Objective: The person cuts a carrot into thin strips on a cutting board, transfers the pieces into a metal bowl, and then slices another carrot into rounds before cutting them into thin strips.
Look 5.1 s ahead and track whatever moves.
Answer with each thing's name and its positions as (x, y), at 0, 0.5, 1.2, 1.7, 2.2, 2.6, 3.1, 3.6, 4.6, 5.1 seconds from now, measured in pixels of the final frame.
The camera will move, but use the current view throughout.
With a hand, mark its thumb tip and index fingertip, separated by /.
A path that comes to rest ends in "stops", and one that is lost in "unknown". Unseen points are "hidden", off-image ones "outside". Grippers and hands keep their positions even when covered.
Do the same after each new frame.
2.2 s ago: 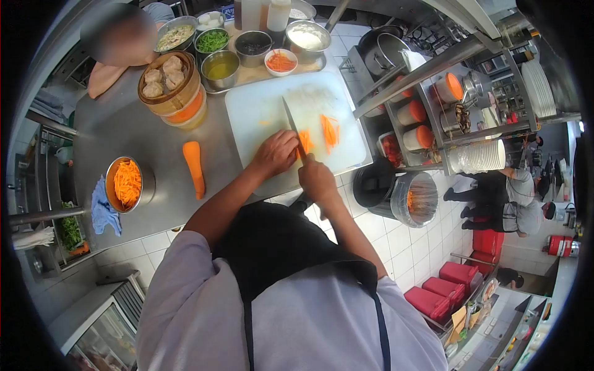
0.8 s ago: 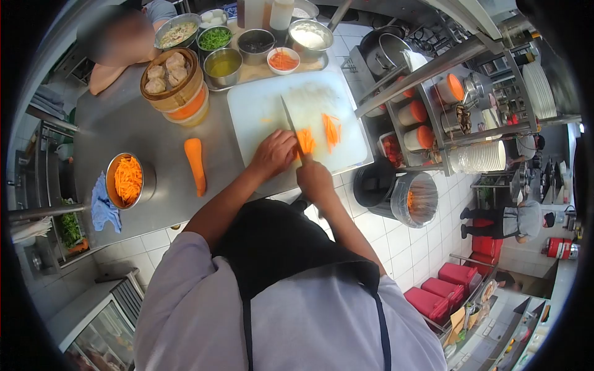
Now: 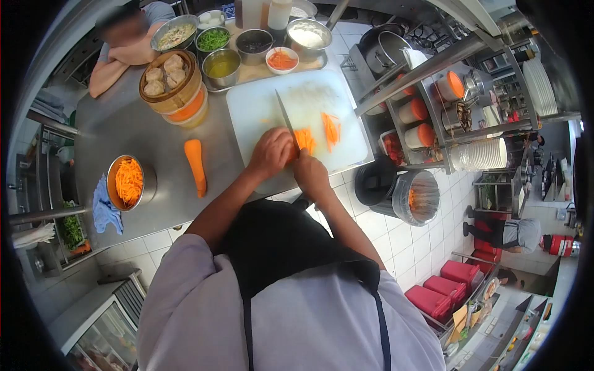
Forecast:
left hand: (288, 143)/(288, 139) (284, 154)/(285, 148) (288, 153)/(291, 147) (288, 153)/(289, 148) (287, 153)/(287, 149) (287, 151)/(288, 146) (282, 158)/(283, 152) stops

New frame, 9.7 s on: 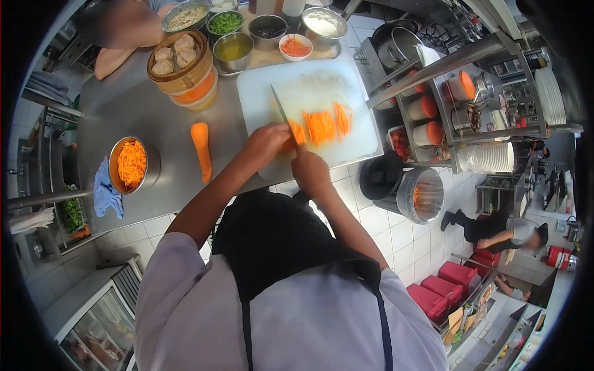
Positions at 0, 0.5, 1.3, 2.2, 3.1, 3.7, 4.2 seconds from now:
left hand: (284, 144)/(289, 142) (284, 144)/(287, 143) (278, 145)/(281, 142) (278, 147)/(283, 144) (278, 148)/(283, 144) (275, 141)/(277, 138) (275, 149)/(275, 142)

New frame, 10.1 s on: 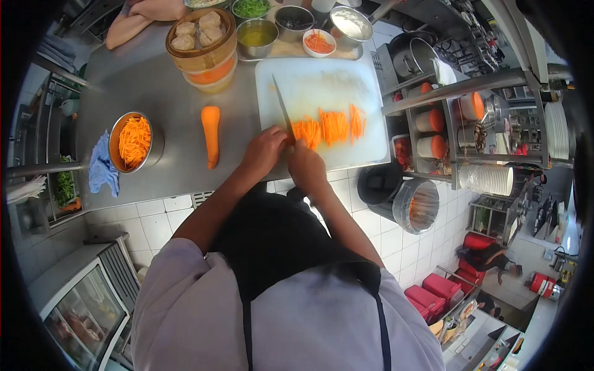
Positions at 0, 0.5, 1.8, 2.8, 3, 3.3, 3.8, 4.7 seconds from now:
chef's knife with yellow handle: (287, 119) (288, 122) (282, 120) (290, 116) (287, 123) (282, 125) (287, 126) (343, 140)
carrot slices and strips: (320, 130) (321, 130) (320, 130) (320, 129) (320, 130) (320, 130) (320, 130) (350, 120)
left hand: (284, 144)/(285, 141) (281, 145)/(285, 140) (276, 147)/(279, 144) (278, 149)/(280, 143) (279, 148)/(280, 143) (279, 147)/(281, 143) (283, 147)/(285, 143) (340, 150)/(359, 148)
right hand: (295, 156)/(300, 152) (298, 155)/(302, 152) (291, 153)/(297, 151) (294, 152)/(301, 151) (295, 157)/(302, 154) (291, 161)/(298, 158) (296, 155)/(303, 152) (353, 166)/(361, 160)

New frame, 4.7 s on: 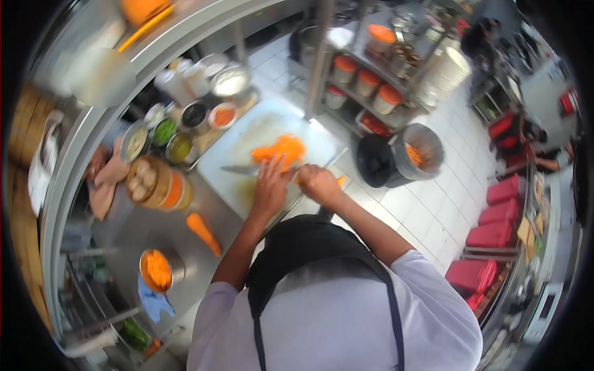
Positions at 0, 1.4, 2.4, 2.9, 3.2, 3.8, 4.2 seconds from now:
chef's knife with yellow handle: (278, 173) (312, 170) (320, 202) (286, 209) (275, 213) (273, 209) (303, 160)
metal bowl of carrot strips: (161, 270) (161, 270) (161, 270) (161, 270) (162, 270) (158, 277) (178, 215)
left hand: (282, 181)/(293, 167) (290, 172)/(303, 155) (222, 194)/(222, 188) (167, 259)/(160, 260) (155, 290)/(150, 297) (157, 293)/(155, 289) (163, 236)/(160, 230)
right hand: (302, 182)/(303, 174) (321, 185)/(318, 179) (336, 222)/(339, 215) (310, 224)/(317, 218) (299, 223)/(305, 218) (295, 220)/(300, 214) (316, 184)/(320, 175)

